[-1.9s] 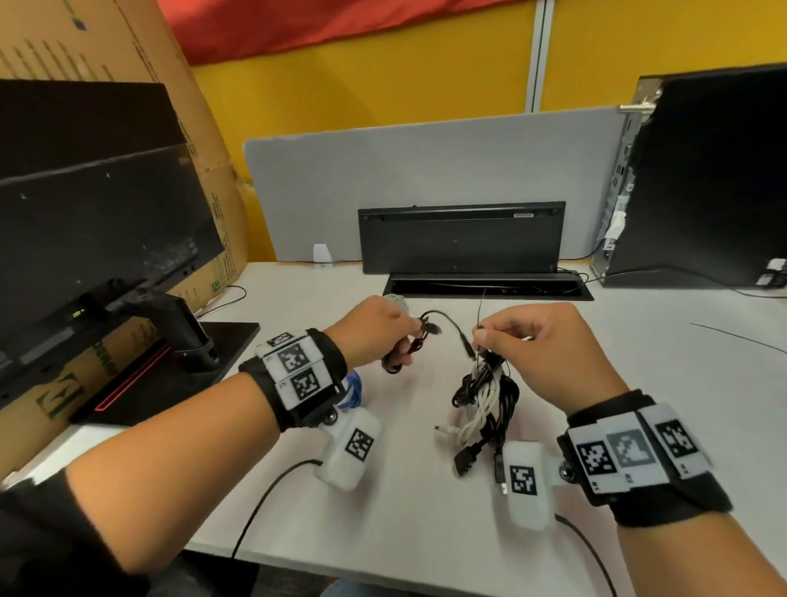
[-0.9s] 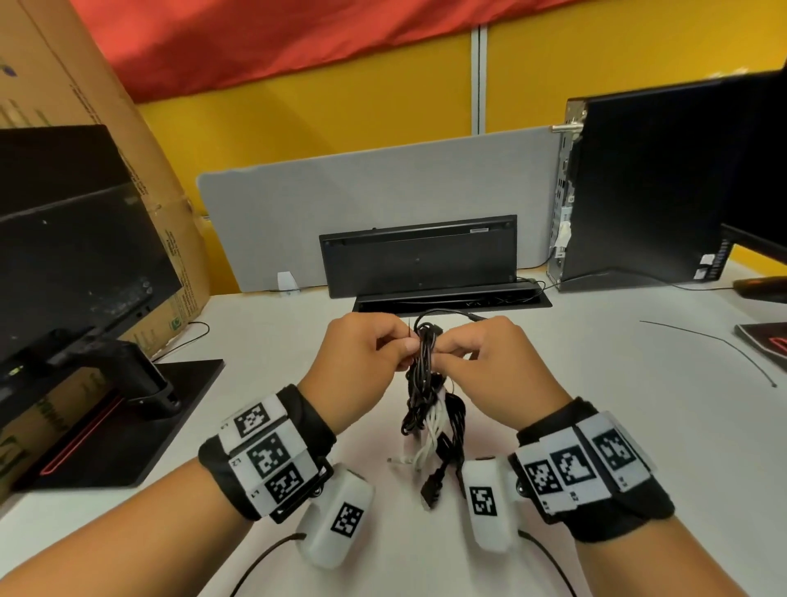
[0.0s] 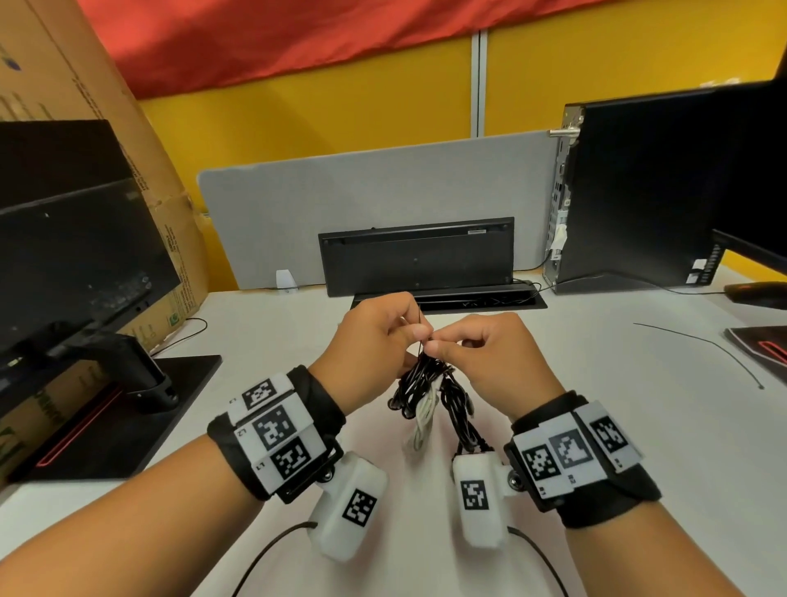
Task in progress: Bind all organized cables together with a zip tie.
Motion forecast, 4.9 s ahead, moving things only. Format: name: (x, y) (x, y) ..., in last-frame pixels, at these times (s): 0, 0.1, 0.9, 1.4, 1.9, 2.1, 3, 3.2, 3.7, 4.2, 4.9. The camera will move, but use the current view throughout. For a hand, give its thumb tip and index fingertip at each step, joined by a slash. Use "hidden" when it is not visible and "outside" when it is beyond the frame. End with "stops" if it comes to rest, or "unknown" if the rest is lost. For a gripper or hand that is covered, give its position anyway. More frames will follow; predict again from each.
black and white cable bundle: (445, 409) (447, 407) (450, 416) (457, 418) (449, 421) (449, 421) (440, 420) (440, 418) (444, 395) (434, 412) (454, 363)
coiled black cable: (414, 384) (416, 385) (416, 394) (422, 393) (419, 405) (420, 409) (405, 409) (407, 407) (418, 384) (404, 396) (427, 362)
coiled blue cable: (313, 426) (313, 426) (313, 426) (344, 382) (418, 336) (423, 350) (408, 352) (408, 353) (403, 338) (404, 356) (411, 335)
thin black zip tie: (425, 343) (426, 343) (431, 337) (435, 331) (428, 355) (438, 355) (445, 364) (445, 362) (450, 347) (419, 342) (422, 305)
left hand: (419, 323)/(419, 337) (422, 322)/(424, 338) (341, 392)/(310, 396) (354, 380)/(338, 400) (426, 315)/(423, 345) (407, 333)/(424, 351) (397, 331)/(396, 343) (396, 329)/(391, 341) (395, 308)/(390, 319) (405, 316)/(402, 324) (418, 289)/(411, 302)
right hand: (427, 342)/(423, 340) (427, 342)/(423, 343) (427, 346)/(426, 353) (432, 346)/(432, 352) (422, 353)/(425, 364) (428, 357)/(425, 369) (440, 341)/(438, 345) (443, 337)/(441, 339) (449, 325)/(443, 329) (429, 344)/(426, 350) (423, 309)/(419, 305)

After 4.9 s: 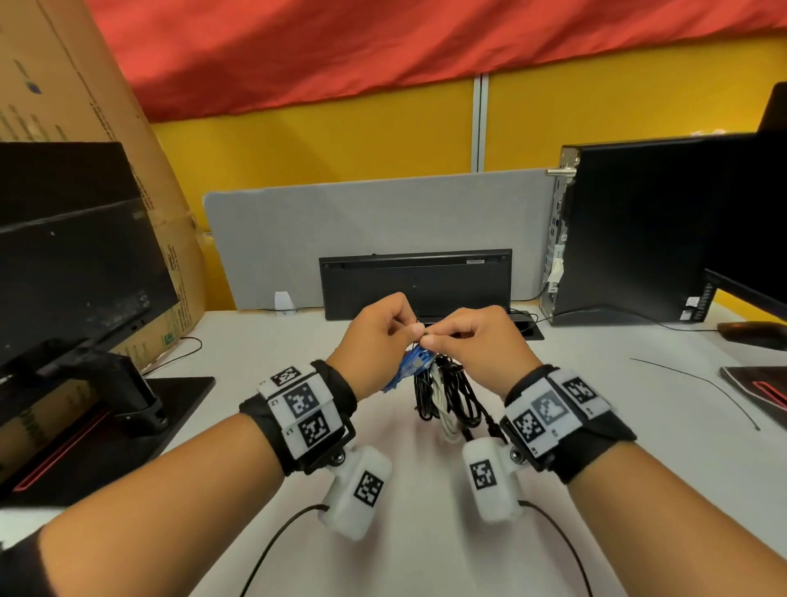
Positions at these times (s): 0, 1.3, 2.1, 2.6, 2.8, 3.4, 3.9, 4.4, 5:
black and white cable bundle: (453, 396) (470, 380) (468, 402) (461, 401) (459, 399) (462, 382) (448, 402) (463, 410) (464, 413)
coiled black cable: (425, 394) (444, 378) (441, 403) (432, 400) (430, 397) (436, 391) (415, 405) (442, 431) (443, 432)
coiled blue cable: (409, 366) (425, 354) (418, 381) (413, 379) (410, 381) (405, 382) (401, 384) (424, 417) (423, 421)
coiled beige cable: hidden (371, 365) (434, 337) (428, 337) (423, 341) (421, 345) (428, 353) (428, 383) (426, 385)
thin black zip tie: (422, 336) (447, 323) (450, 338) (448, 334) (455, 351) (455, 332) (443, 331) (448, 344) (449, 346)
left hand: (418, 320)/(411, 333) (374, 361)/(364, 374) (438, 335)/(445, 329) (424, 320)/(423, 332) (414, 318)/(410, 328) (421, 323)/(420, 334) (426, 325)/(427, 333) (439, 351)/(444, 360) (440, 354)/(446, 358)
right hand: (423, 339)/(419, 336) (445, 323)/(442, 328) (438, 344)/(431, 347) (437, 338)/(429, 340) (447, 334)/(447, 337) (456, 308)/(451, 311) (447, 331)/(443, 329) (451, 343)/(452, 338) (455, 346)/(452, 338)

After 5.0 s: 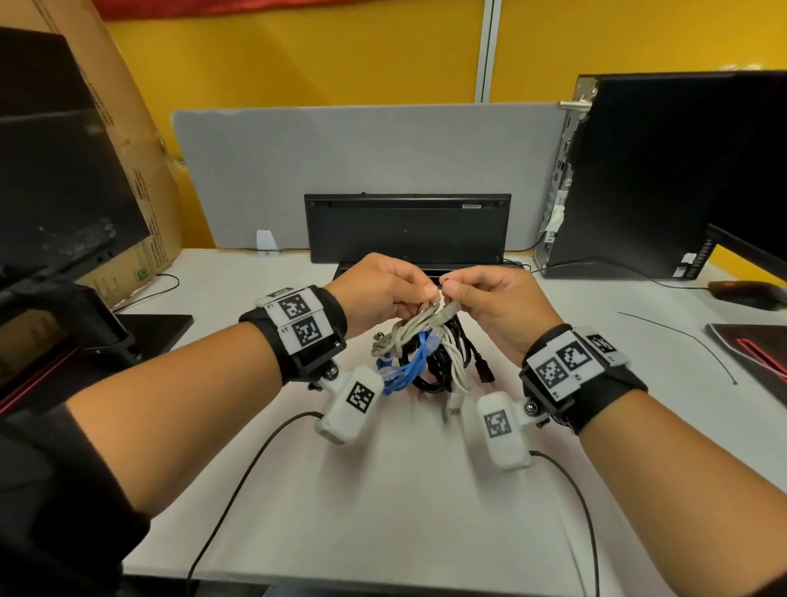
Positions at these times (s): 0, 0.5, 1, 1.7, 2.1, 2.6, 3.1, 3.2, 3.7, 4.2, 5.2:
black and white cable bundle: (450, 357) (450, 356) (451, 355) (460, 357) (463, 356) (457, 359) (457, 352) (459, 351) (465, 345) (471, 343) (475, 349)
coiled black cable: (428, 375) (425, 373) (426, 372) (432, 376) (437, 377) (432, 372) (443, 373) (447, 372) (453, 368) stops
coiled blue cable: (408, 363) (406, 357) (406, 357) (411, 362) (415, 363) (409, 360) (424, 370) (430, 361) (429, 365) (432, 362) (434, 360)
coiled beige cable: (413, 329) (412, 325) (412, 326) (418, 331) (422, 331) (422, 328) (426, 332) (428, 331) (436, 336) (437, 332) (445, 332)
thin black zip tie: (439, 288) (440, 286) (439, 286) (441, 292) (443, 296) (444, 292) (442, 288) (442, 293) (453, 294) (456, 290) (458, 299)
left hand: (429, 296)/(435, 301) (431, 293)/(436, 296) (431, 294)/(437, 298) (438, 298)/(443, 299) (441, 297)/(442, 299) (438, 293)/(440, 296) (437, 294)/(439, 296) (437, 302)/(437, 305) (442, 315)/(442, 323) (443, 314)/(443, 320) (452, 312)/(451, 317)
right hand: (446, 288)/(443, 281) (447, 289)/(441, 282) (441, 291)/(439, 283) (439, 299)/(445, 290) (440, 302)/(447, 293) (451, 291)/(451, 308) (445, 285)/(451, 295) (450, 276)/(458, 283) (468, 268)/(476, 269) (469, 260)/(474, 268) (483, 352)/(484, 347)

